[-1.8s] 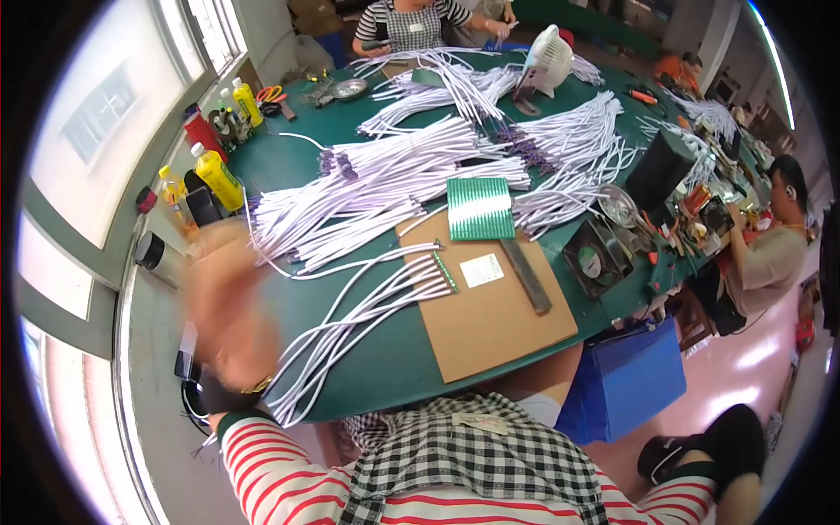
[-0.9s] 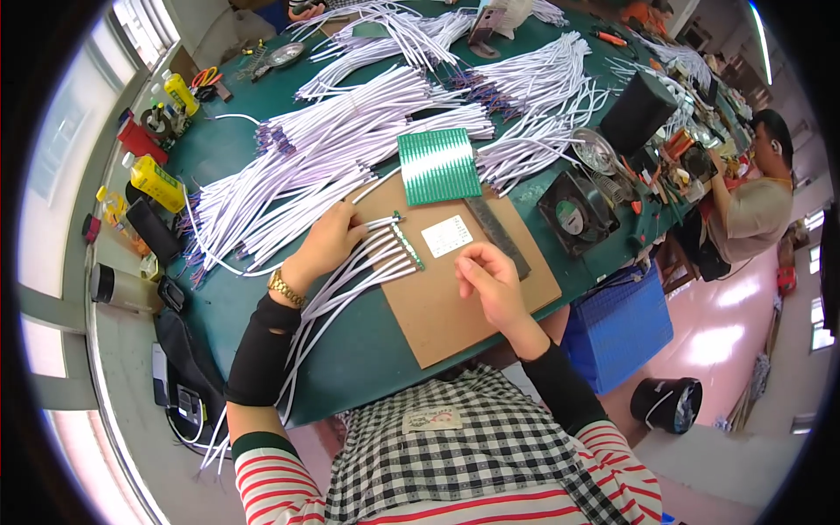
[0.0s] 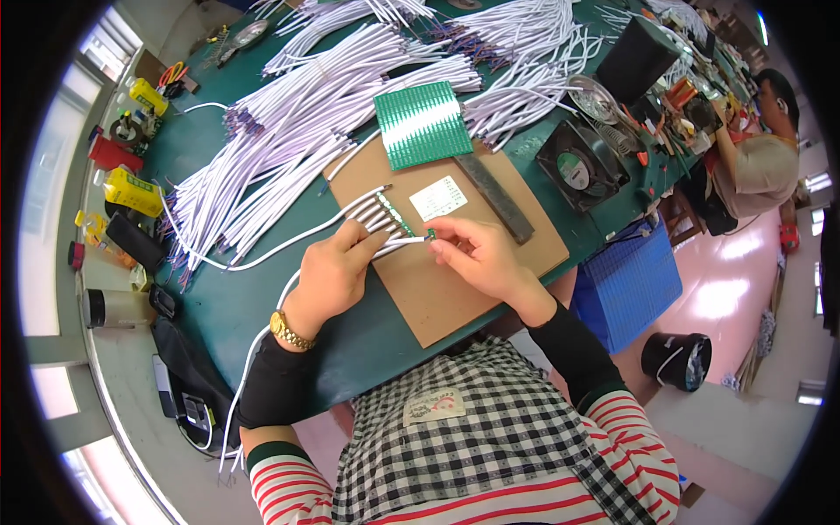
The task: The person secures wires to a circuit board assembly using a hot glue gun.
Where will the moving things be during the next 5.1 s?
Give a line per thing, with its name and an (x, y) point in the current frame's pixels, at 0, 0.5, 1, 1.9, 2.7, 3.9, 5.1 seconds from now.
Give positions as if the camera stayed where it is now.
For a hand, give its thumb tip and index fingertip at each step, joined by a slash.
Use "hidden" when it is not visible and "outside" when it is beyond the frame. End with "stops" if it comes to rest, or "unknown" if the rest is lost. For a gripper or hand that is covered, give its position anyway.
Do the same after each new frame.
white cable with small green circuit board: (297, 278) (310, 306) (426, 305) (428, 325) (425, 293) (414, 311) (312, 270)
left hand: (362, 256)/(384, 236) (405, 278)/(409, 259) (409, 306)/(404, 299) (416, 320)/(413, 313) (411, 297)/(403, 292) (401, 316)/(398, 300) (337, 159)/(329, 151)
right hand: (437, 247)/(426, 231) (443, 270)/(431, 256) (455, 299)/(442, 305) (443, 336)/(441, 338) (450, 298)/(441, 295) (465, 315)/(459, 322) (447, 315)/(444, 322)

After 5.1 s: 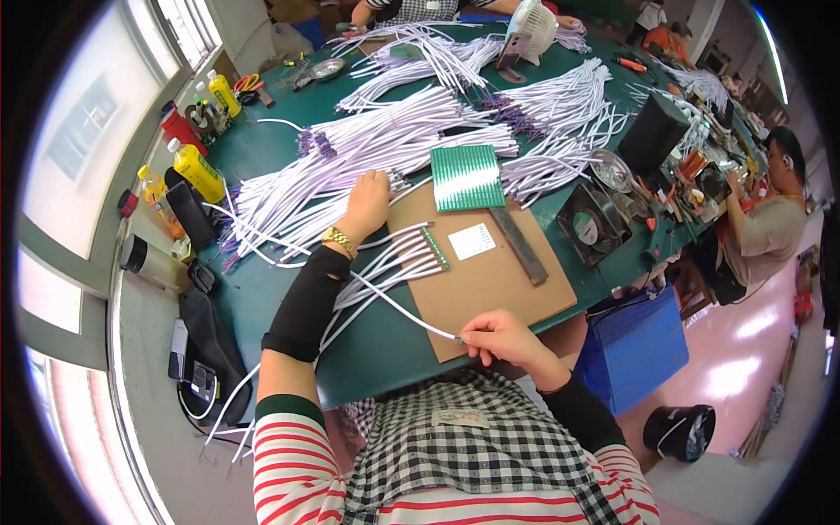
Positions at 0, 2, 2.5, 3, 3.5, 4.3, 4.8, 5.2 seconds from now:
short white cable: hidden (372, 374) (371, 374) (372, 374) (379, 376) (387, 378) (390, 374) (384, 377)
left hand: (392, 195)/(386, 187) (434, 347)/(433, 352) (438, 350)/(432, 354) (435, 349)/(428, 352) (444, 346)/(433, 352) (451, 341)/(440, 346) (454, 336)/(446, 339) (446, 345)/(439, 346)
right hand: (466, 336)/(462, 343) (463, 336)/(454, 337) (464, 335)/(455, 334) (458, 336)/(450, 335) (459, 337)/(455, 334) (463, 334)/(461, 334) (471, 351)/(464, 330) (453, 378)/(459, 335)

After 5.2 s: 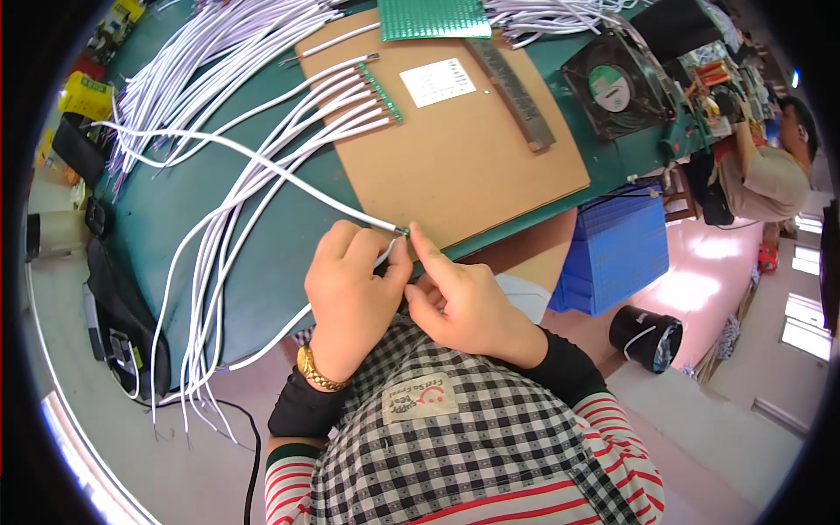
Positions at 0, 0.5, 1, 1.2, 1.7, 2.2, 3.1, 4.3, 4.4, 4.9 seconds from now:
short white cable: (307, 310) (307, 315) (307, 316) (308, 315) (307, 315) (306, 316) (304, 314) (303, 316) (304, 317) (299, 333)
green soldering (glue) gun with orange trigger: (685, 136) (685, 136) (685, 136) (685, 136) (685, 136) (674, 130) (625, 284) (522, 333) (519, 332) (541, 328)
right hand: (411, 297)/(416, 229) (417, 290)/(414, 228) (438, 295)/(418, 233) (437, 299)/(420, 235) (584, 213)/(575, 192) (674, 123)/(681, 145) (580, 285)/(591, 264) (480, 349)/(479, 339) (479, 346)/(478, 336) (491, 342)/(491, 331)

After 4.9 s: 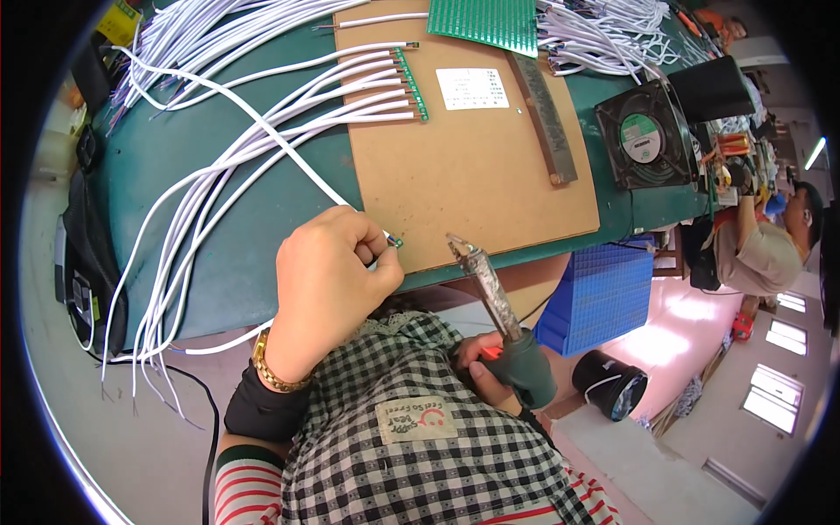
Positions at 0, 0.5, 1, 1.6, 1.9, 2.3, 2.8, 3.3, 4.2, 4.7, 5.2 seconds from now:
short white cable: (270, 323) (269, 324) (268, 326) (280, 314) (217, 335) (328, 313) stops
short white cable: hidden hidden hidden hidden hidden hidden outside (658, 114) (466, 118) (494, 136) (448, 138)
green soldering (glue) gun with orange trigger: (522, 364) (521, 357) (544, 338) (565, 320) (571, 315) (578, 319) (590, 347) (612, 353) (610, 380) (611, 340) (585, 324)
right hand: (467, 368)/(469, 357) (465, 360)/(468, 340) (481, 348)/(495, 318) (493, 327)/(508, 296) (500, 324)/(515, 291) (504, 321)/(520, 289) (515, 341)/(534, 311) (534, 337)/(559, 308) (532, 341)/(563, 312) (509, 289)/(534, 262) (464, 285)/(473, 268)

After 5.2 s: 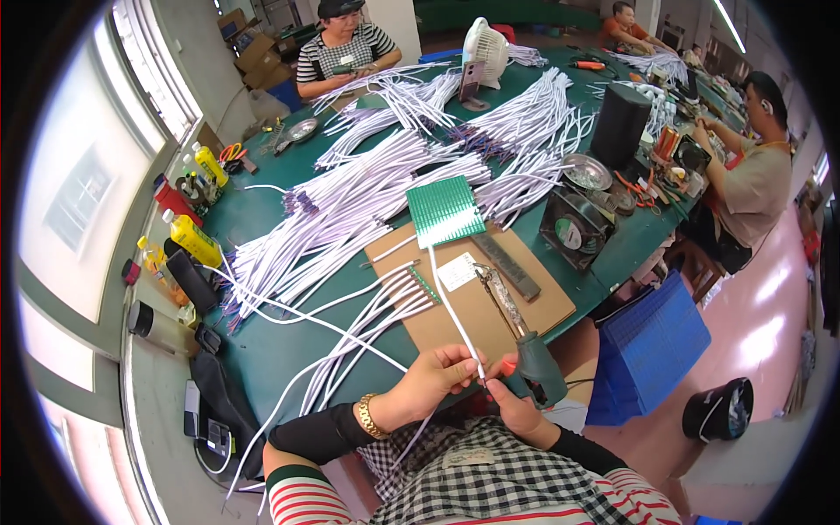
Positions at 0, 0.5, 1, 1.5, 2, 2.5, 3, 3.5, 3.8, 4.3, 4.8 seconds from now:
short white cable: (449, 310) (452, 315) (455, 312) (459, 313) (467, 318) (466, 314) (448, 313) (453, 316) (444, 322) (441, 327) (453, 308)
green soldering (glue) gun with orange trigger: (538, 365) (539, 362) (539, 362) (535, 362) (535, 373) (537, 375) (540, 367) (537, 377) (542, 382) (557, 368) (563, 374)
left hand: (476, 362)/(484, 362) (473, 360)/(484, 362) (471, 362)/(480, 368) (475, 365)/(481, 376) (475, 370)/(480, 381) (476, 369)/(483, 382) (475, 363)/(485, 375) (472, 365)/(482, 384) (475, 370)/(482, 388) (461, 361)/(470, 380) (454, 364)/(450, 364)
right hand: (490, 382)/(492, 372) (489, 391)/(506, 354) (489, 390)/(503, 355) (487, 393)/(498, 358) (483, 399)/(491, 367) (487, 396)/(503, 365) (495, 387)/(508, 364) (492, 395)/(500, 371) (498, 399)/(504, 378) (519, 386)/(522, 360) (528, 393)/(531, 366)

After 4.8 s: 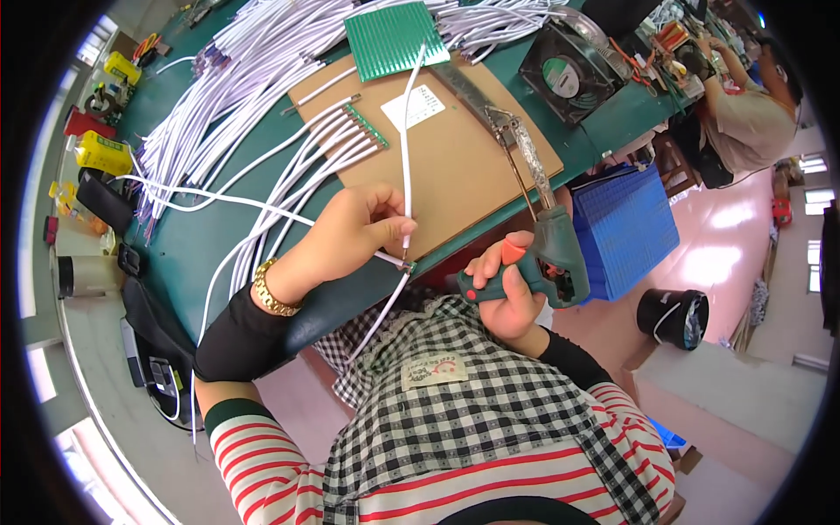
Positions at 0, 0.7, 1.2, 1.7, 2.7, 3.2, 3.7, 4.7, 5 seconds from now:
white cable with small green circuit board: (260, 205) (260, 205) (260, 205) (260, 205) (260, 205) (260, 205) (272, 208) (269, 173) (271, 173)
short white cable: (381, 316) (381, 316) (381, 316) (381, 316) (381, 316) (381, 316) (404, 286) (386, 243) (378, 250)
short white cable: (406, 151) (419, 158) (427, 163) (430, 167) (435, 163) (445, 166) (441, 174) (467, 162) (465, 150)
green soldering (glue) gun with orange trigger: (556, 249) (536, 255) (536, 258) (541, 259) (514, 190) (499, 155) (504, 165) (519, 167) (510, 161)
left hand: (410, 227)/(404, 228) (424, 229)/(414, 232) (424, 235)/(414, 236) (424, 240)/(415, 240) (427, 253)/(412, 243) (424, 256)/(413, 248) (408, 290)/(393, 281) (389, 250)/(375, 242) (392, 246)/(375, 230)
right hand: (511, 270)/(514, 233) (496, 283)/(492, 244) (494, 286)/(491, 247) (498, 286)/(497, 247) (476, 230)/(470, 194) (467, 193)/(456, 162) (464, 199)/(457, 166) (464, 197)/(472, 163) (455, 195)/(466, 162)

